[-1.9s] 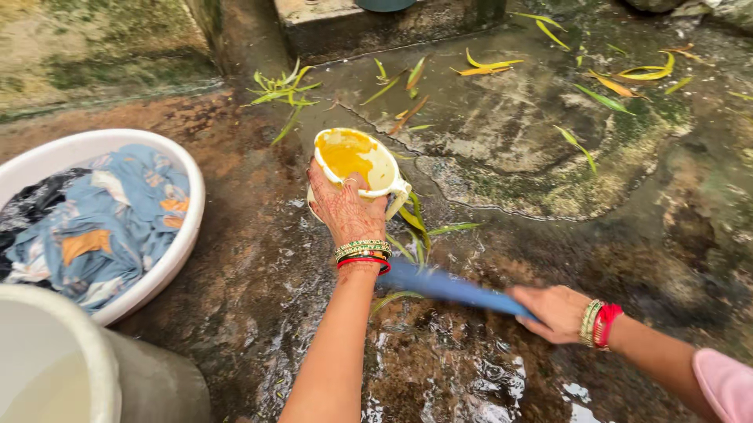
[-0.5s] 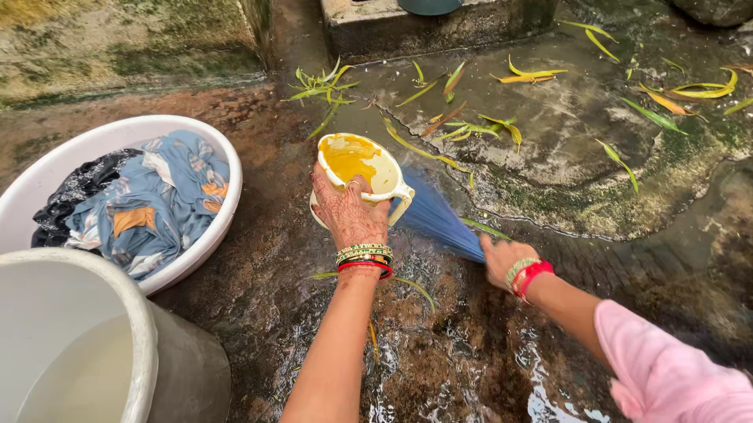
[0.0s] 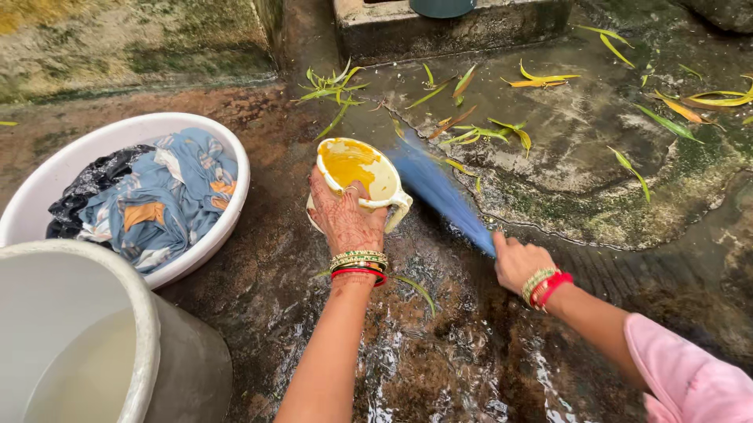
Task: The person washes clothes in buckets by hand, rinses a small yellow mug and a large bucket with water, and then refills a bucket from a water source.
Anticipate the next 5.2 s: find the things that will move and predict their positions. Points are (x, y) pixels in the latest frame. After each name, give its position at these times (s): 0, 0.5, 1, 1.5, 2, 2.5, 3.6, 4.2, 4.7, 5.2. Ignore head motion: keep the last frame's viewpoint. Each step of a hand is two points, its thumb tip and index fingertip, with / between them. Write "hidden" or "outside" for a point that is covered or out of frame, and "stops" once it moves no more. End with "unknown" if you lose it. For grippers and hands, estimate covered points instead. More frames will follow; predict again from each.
cream and yellow plastic mug: (355, 183) (347, 188) (361, 174) (343, 166) (349, 174) (428, 156) (523, 129) (561, 116) (618, 88) (619, 94)
blue stick broom: (445, 197) (431, 232) (432, 223) (449, 175) (409, 197) (595, 209) (554, 169) (691, 138) (747, 121) (659, 102)
left hand: (363, 193)/(324, 164) (378, 219)/(359, 201) (387, 214)/(372, 186) (371, 203)/(356, 186) (379, 207)/(360, 189) (452, 190)/(438, 168) (544, 149)/(526, 118) (573, 128)/(563, 96) (640, 86)/(617, 43) (637, 129)/(634, 103)
right hand: (505, 257)/(504, 237) (496, 274)/(489, 252) (497, 267)/(488, 244) (497, 239)/(497, 222) (458, 247)/(456, 233) (562, 254)/(593, 255) (574, 223)/(585, 200) (648, 189)/(662, 187) (730, 183)/outside (698, 166)/(700, 131)

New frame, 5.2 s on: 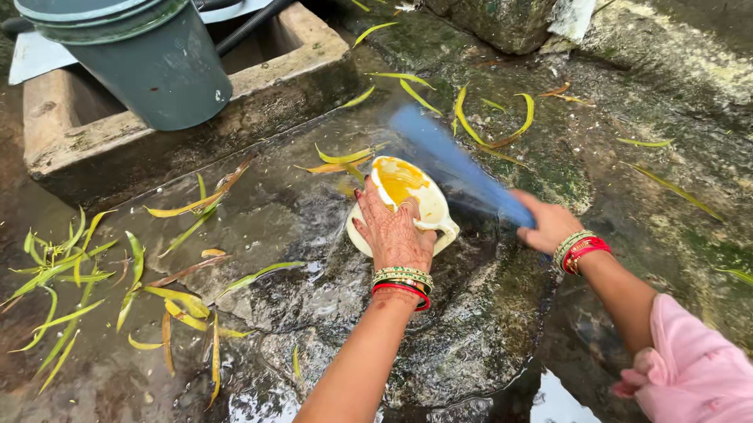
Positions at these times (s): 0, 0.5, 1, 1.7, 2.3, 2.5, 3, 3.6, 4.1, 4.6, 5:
cream and yellow plastic mug: (400, 207) (355, 220) (312, 246) (287, 262) (338, 241) (347, 234) (349, 241) (293, 268) (201, 333) (80, 416) outside
blue stick broom: (465, 170) (386, 188) (373, 165) (356, 218) (400, 226) (422, 216) (416, 242) (378, 184) (227, 258) (292, 241) (227, 322)
left hand: (433, 242)/(418, 216) (393, 246)/(377, 224) (354, 272)/(335, 250) (332, 279)/(311, 261) (377, 266)/(363, 238) (386, 257)/(369, 239) (389, 270)/(374, 246) (337, 288)/(318, 268) (252, 351)/(226, 329) (146, 421)/(117, 395) outside/(74, 405)
right hand: (522, 234)/(512, 192) (444, 245)/(425, 210) (392, 233)/(398, 216) (374, 288)/(378, 271) (432, 310)/(438, 266) (451, 302)/(461, 253) (458, 300)/(456, 254) (429, 261)/(428, 218) (269, 320)/(270, 281) (315, 318)/(320, 281) (216, 410)/(249, 356)

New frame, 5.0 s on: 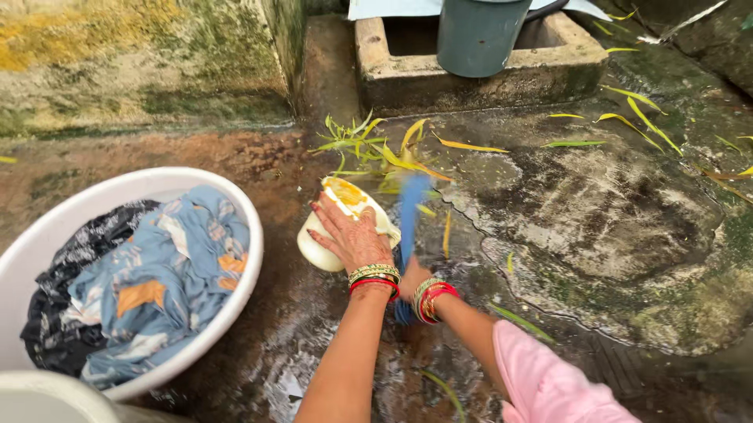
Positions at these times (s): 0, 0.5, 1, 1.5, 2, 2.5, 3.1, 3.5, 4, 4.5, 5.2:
cream and yellow plastic mug: (345, 223) (358, 218) (306, 208) (312, 203) (272, 197) outside outside outside outside (237, 234) (416, 220)
blue stick broom: (409, 223) (495, 228) (373, 208) (411, 200) (412, 242) (412, 242) (412, 242) (412, 242) (412, 242) (412, 242) (513, 202)
left hand: (382, 237)/(372, 216) (396, 225)/(382, 217) (339, 227)/(328, 210) (345, 215)/(319, 201) (309, 193)/(273, 175) outside outside outside/(98, 422) outside (252, 254)/(219, 231) (450, 203)/(448, 197)
right hand: (394, 280)/(421, 255) (475, 297)/(506, 279) (360, 274)/(388, 266) (403, 269)/(423, 255) (376, 211)/(401, 189) (28, 319)/(17, 290) (140, 411)/(148, 395) (142, 407)/(134, 396) (7, 393)/outside (335, 194)/(331, 183) (470, 251)/(502, 254)

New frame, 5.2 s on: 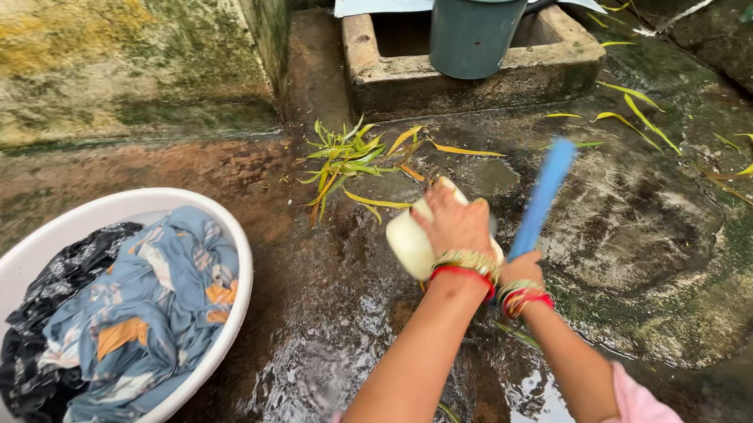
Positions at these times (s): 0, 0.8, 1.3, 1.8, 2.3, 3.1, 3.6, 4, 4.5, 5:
cream and yellow plastic mug: (435, 231) (369, 228) (330, 247) (312, 253) (332, 251) (401, 242) (348, 229) (123, 250) (140, 263) (174, 311)
blue stick broom: (539, 206) (537, 185) (395, 174) (344, 174) (421, 188) (383, 192) (407, 206) (279, 184) (157, 240) (157, 240)
left hand: (474, 213)/(471, 206) (397, 234)/(374, 212) (354, 247)/(330, 234) (327, 247)/(303, 231) (359, 256)/(339, 244) (365, 200)/(378, 225) (316, 204)/(309, 214) (161, 248)/(106, 247) (87, 296)/(67, 278) (41, 351)/(33, 352)
right hand: (490, 258)/(525, 260) (508, 220)/(531, 212) (420, 249)/(425, 211) (384, 218)/(379, 192) (418, 254)/(434, 229) (400, 274)/(399, 250) (410, 256)/(432, 236) (292, 247)/(313, 214) (138, 262)/(136, 231) (117, 406)/(81, 368)

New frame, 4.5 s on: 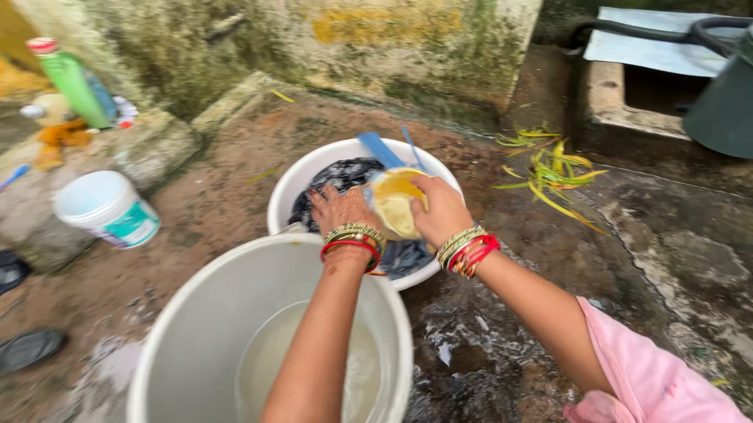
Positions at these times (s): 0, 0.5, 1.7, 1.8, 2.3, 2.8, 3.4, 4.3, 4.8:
cream and yellow plastic mug: (398, 203) (405, 246) stops
large grey-white plastic bucket: (273, 341) (281, 347) (385, 356) (391, 350) (432, 385) (574, 387) outside outside (628, 337)
left hand: (369, 211)/(357, 194) (331, 234)/(317, 233) (453, 270)/(433, 244) (455, 273)/(435, 248) (511, 251)/(489, 234) (683, 283)/(633, 247) outside/(700, 270) outside (749, 321)/(721, 248)
right hand: (413, 201)/(416, 180) (373, 291)/(355, 255) (465, 340)/(448, 318) (467, 359)/(455, 343) (518, 327)/(494, 322) outside/(710, 378) outside outside outside

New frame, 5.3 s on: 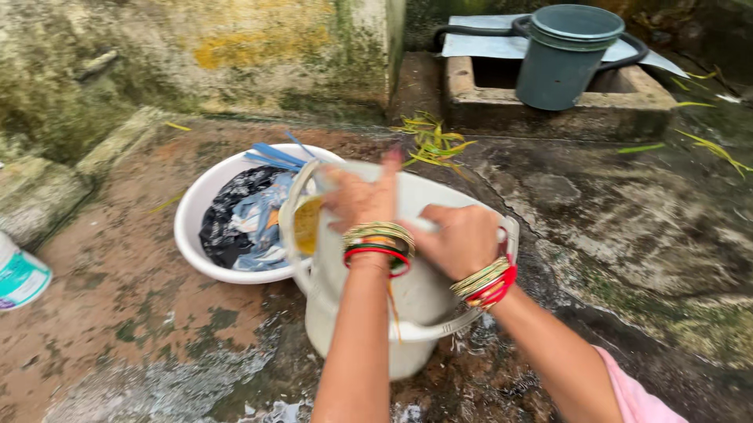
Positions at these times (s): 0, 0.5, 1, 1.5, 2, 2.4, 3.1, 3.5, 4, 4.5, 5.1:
cream and yellow plastic mug: (308, 223) (308, 223) (308, 223) (308, 223) (318, 215) (304, 221) (324, 203) stops
blue stick broom: (280, 159) (280, 159) (280, 159) (280, 159) (308, 141) (316, 153) (464, 177) (445, 167) (368, 164) (349, 156) (445, 168)
large grey-white plastic bucket: (394, 264) (280, 301) (159, 303) (115, 297) (115, 297) (115, 297) hidden hidden hidden hidden hidden
left hand: (397, 155)/(322, 167) (171, 244)/(141, 224) (111, 287)/(70, 288) (256, 177)/(234, 165) (322, 217)/(305, 194) (314, 213)/(304, 208) (408, 160)/(399, 158) (415, 157)/(402, 150) (399, 155)/(385, 156) (381, 160)/(368, 158) (395, 166)/(383, 162)
right hand: (405, 218)/(426, 215) (308, 330)/(311, 302) (243, 313)/(219, 317) (284, 277)/(262, 243) (357, 176)/(356, 156) (341, 202)/(349, 178) (438, 217)/(450, 223) (449, 207)/(468, 203) (419, 222)/(429, 221) (383, 203)/(391, 208) (470, 198)/(474, 198)

